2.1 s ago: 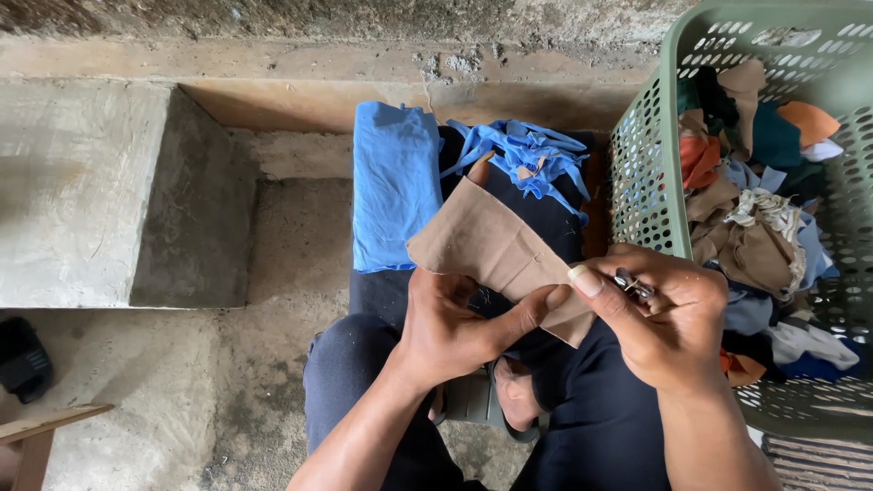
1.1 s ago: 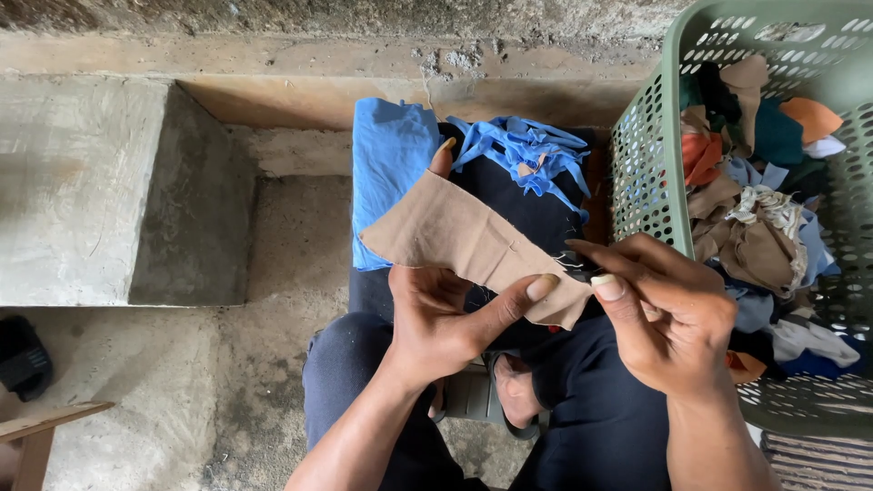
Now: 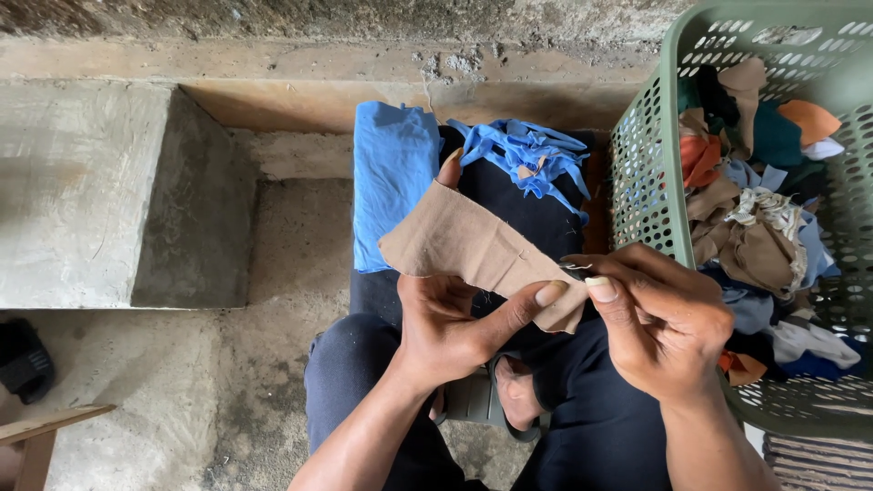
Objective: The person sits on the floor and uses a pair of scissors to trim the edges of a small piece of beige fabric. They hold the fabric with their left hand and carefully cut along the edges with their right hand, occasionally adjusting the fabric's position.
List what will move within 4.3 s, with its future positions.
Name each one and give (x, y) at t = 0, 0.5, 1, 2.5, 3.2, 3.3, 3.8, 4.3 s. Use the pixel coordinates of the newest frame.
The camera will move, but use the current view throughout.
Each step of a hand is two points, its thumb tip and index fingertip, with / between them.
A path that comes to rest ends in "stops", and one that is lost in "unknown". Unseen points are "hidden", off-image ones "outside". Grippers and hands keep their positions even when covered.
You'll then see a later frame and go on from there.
small black metal scissors: (578, 270) (579, 269) (580, 272) (640, 285) (645, 286) (647, 286) (641, 269) (647, 274)
left hand: (551, 287)/(447, 158) (549, 285)/(439, 159) (553, 287)/(448, 164) (545, 288)/(390, 165) (534, 294)/(420, 185) (537, 295)/(416, 179) (543, 301)/(442, 181) (539, 292)/(433, 172)
right hand: (594, 279)/(576, 261) (596, 277)/(587, 281) (597, 280)/(577, 276) (581, 282)/(579, 275) (583, 288)/(578, 286) (583, 285)/(582, 288) (605, 287)/(595, 276) (585, 281)/(580, 285)

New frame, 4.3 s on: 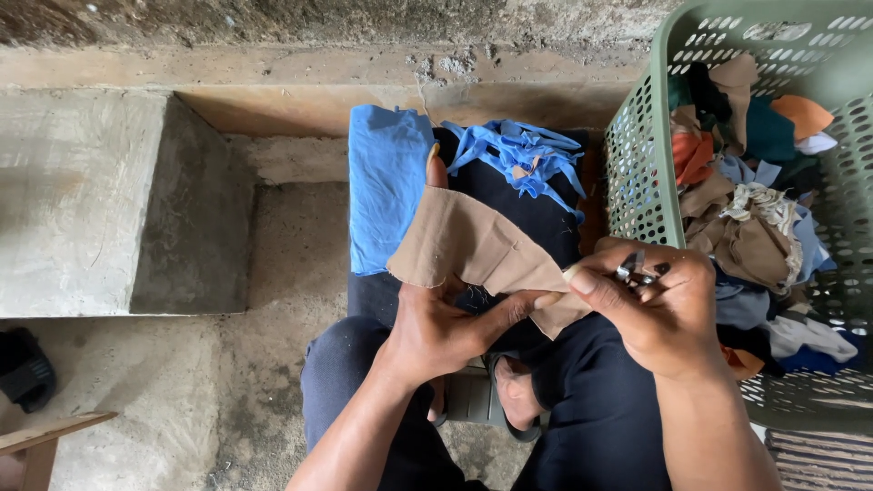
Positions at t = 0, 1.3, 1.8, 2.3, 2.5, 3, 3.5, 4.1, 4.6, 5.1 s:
beige fabric piece: (484, 248) (471, 272) (467, 272) (473, 271) (470, 273) (448, 362) (448, 388) (523, 266) (564, 255) (552, 292)
small black metal scissors: (636, 271) (578, 282) (574, 280) (575, 278) (578, 277) (617, 292) (621, 321) (674, 220) (635, 249) (625, 244)
left hand: (529, 291)/(420, 174) (519, 281)/(343, 190) (519, 285)/(349, 198) (521, 290)/(351, 202) (520, 287)/(351, 202) (513, 326)/(530, 295) (489, 388)/(520, 320) (533, 349)/(555, 262) (548, 301)/(535, 242) (563, 306)/(570, 274)
right hand: (574, 279)/(570, 283) (604, 286)/(599, 317) (596, 287)/(568, 283) (599, 285)/(575, 281) (606, 283)/(616, 328) (639, 302)/(623, 265) (639, 332)/(631, 289) (622, 216)/(629, 247) (585, 261)/(617, 299) (577, 245)/(571, 268)

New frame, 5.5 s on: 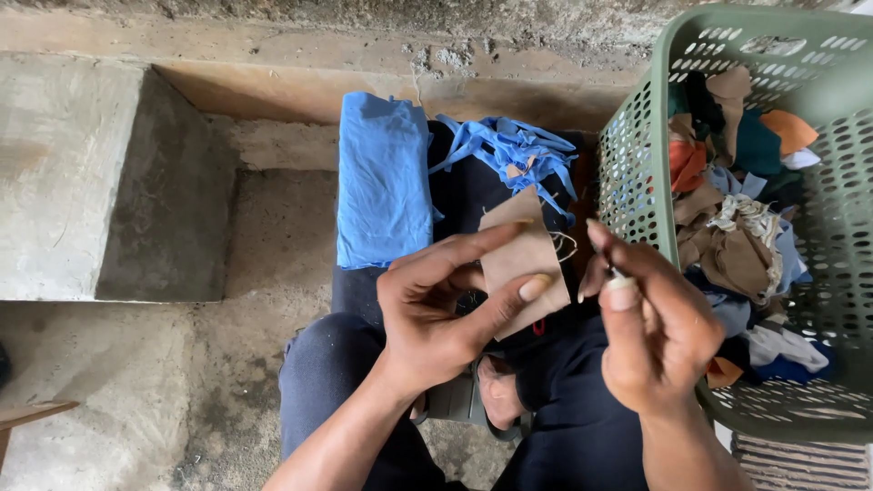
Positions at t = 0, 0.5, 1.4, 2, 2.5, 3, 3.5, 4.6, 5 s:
beige fabric piece: (524, 259) (508, 261) (510, 263) (511, 265) (511, 265) (518, 270) (521, 274) (522, 282) (522, 282)
small black metal scissors: (615, 274) (572, 273) (569, 271) (568, 271) (574, 272) (574, 270) (571, 272) stops
left hand: (537, 288)/(515, 231) (529, 291)/(495, 232) (533, 290)/(498, 233) (532, 292)/(500, 234) (533, 294)/(498, 236) (534, 298)/(506, 237) (537, 305)/(511, 240) (536, 310)/(511, 244) (536, 313)/(514, 247)
right hand: (616, 284)/(613, 243) (582, 289)/(585, 258) (583, 285)/(581, 257) (581, 284)/(579, 257) (592, 284)/(585, 259) (589, 284)/(586, 256) (586, 285)/(581, 261) (594, 290)/(588, 259) (591, 291)/(585, 261)

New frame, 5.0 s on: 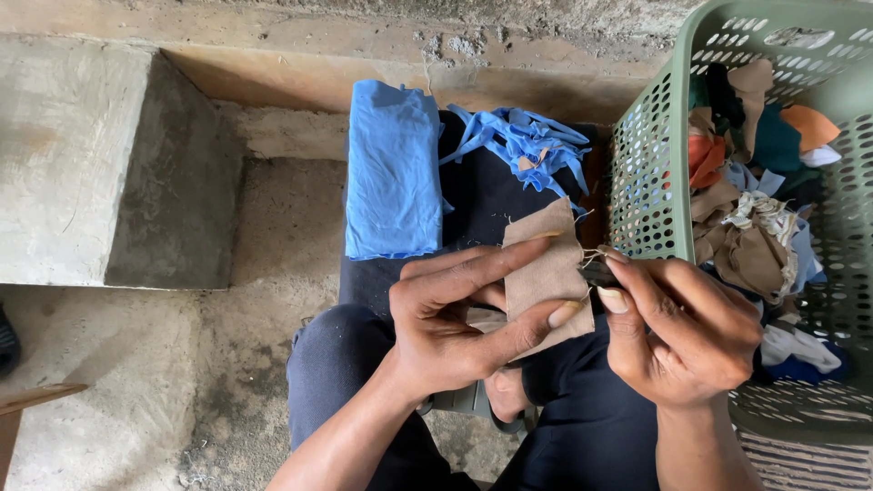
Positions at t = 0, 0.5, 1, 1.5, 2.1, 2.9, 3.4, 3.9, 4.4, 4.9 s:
beige fabric piece: (547, 278) (548, 280) (549, 281) (553, 287) (555, 287) (559, 286) (562, 288) (565, 288) (562, 286) (574, 299)
small black metal scissors: (599, 274) (607, 276) (606, 275) (607, 282) (606, 278) (617, 276) (614, 275) (617, 274) (625, 269) (635, 268)
left hand: (560, 310)/(539, 242) (561, 313)/(537, 240) (561, 316)/(539, 241) (563, 320)/(542, 246) (568, 325)/(547, 248) (569, 318)/(554, 253) (572, 322)/(556, 257) (571, 325)/(558, 257) (570, 324)/(555, 251) (582, 339)/(572, 267)
right hand: (616, 288)/(610, 257) (627, 288)/(620, 262) (623, 287)/(620, 258) (625, 293)/(619, 264) (629, 294)/(618, 262) (630, 289)/(627, 257) (631, 290)/(626, 258) (634, 292)/(629, 263) (638, 286)/(636, 257) (644, 280)/(644, 255)

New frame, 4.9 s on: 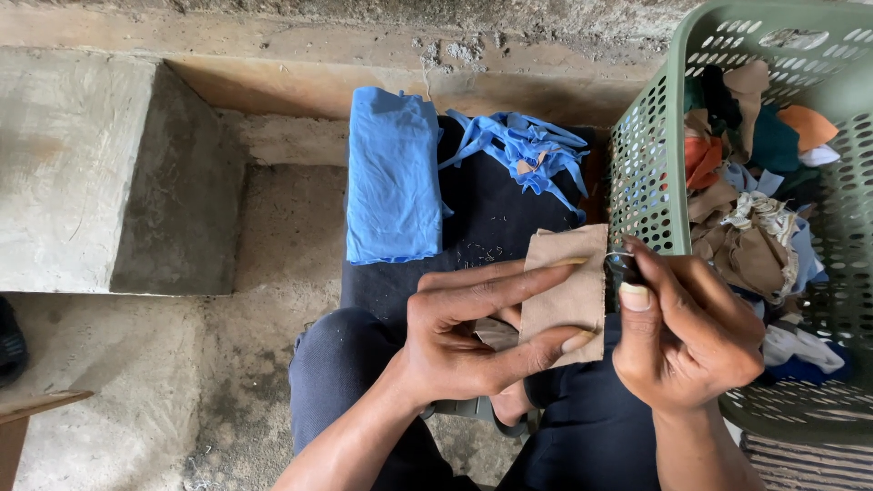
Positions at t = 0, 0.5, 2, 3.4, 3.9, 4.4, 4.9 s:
beige fabric piece: (565, 300) (567, 305) (557, 273) (592, 265) (611, 296) (626, 258) (625, 252)
small black metal scissors: (626, 269) (619, 266) (641, 287) (683, 387) (719, 355) (714, 357) (694, 313)
left hand: (573, 339)/(562, 268) (574, 348)/(561, 273) (572, 312)/(562, 232) (615, 334)/(563, 204) (626, 367)/(610, 249) (680, 277)/(690, 198) (655, 246)/(651, 197)
right hand: (634, 281)/(635, 256) (633, 288)/(633, 256) (589, 279)/(593, 298) (630, 362)/(657, 308) (645, 319)/(681, 270) (645, 304)/(681, 264) (626, 283)/(649, 260)

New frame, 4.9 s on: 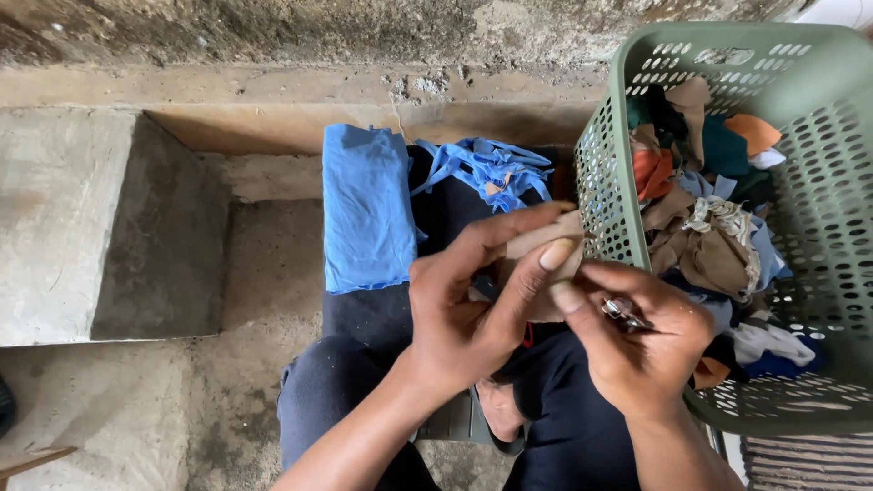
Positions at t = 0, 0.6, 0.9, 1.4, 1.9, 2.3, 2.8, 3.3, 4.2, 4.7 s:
beige fabric piece: (548, 262) (539, 292) (537, 299) (544, 304) (561, 311) (568, 313) (573, 307) (569, 309) (548, 297) (544, 296)
small black metal scissors: (623, 314) (619, 321) (644, 314) (637, 329) (675, 317) (671, 325) (665, 332) (669, 333) (669, 363) (663, 362)
left hand: (555, 254)/(552, 211) (537, 271)/(538, 256) (535, 270)/(536, 229) (535, 271)/(537, 232) (558, 289)/(566, 246) (571, 295)/(576, 252) (562, 302)/(569, 279) (558, 307)/(567, 280) (561, 308)/(550, 265) (558, 305)/(542, 261)
right hand: (563, 291)/(581, 268) (552, 307)/(563, 293) (593, 307)/(588, 292) (570, 310)/(575, 307) (603, 287)/(598, 297) (604, 285)/(607, 279) (607, 286)/(617, 287) (607, 293)/(611, 289) (620, 326)/(624, 291) (616, 325)/(619, 290)

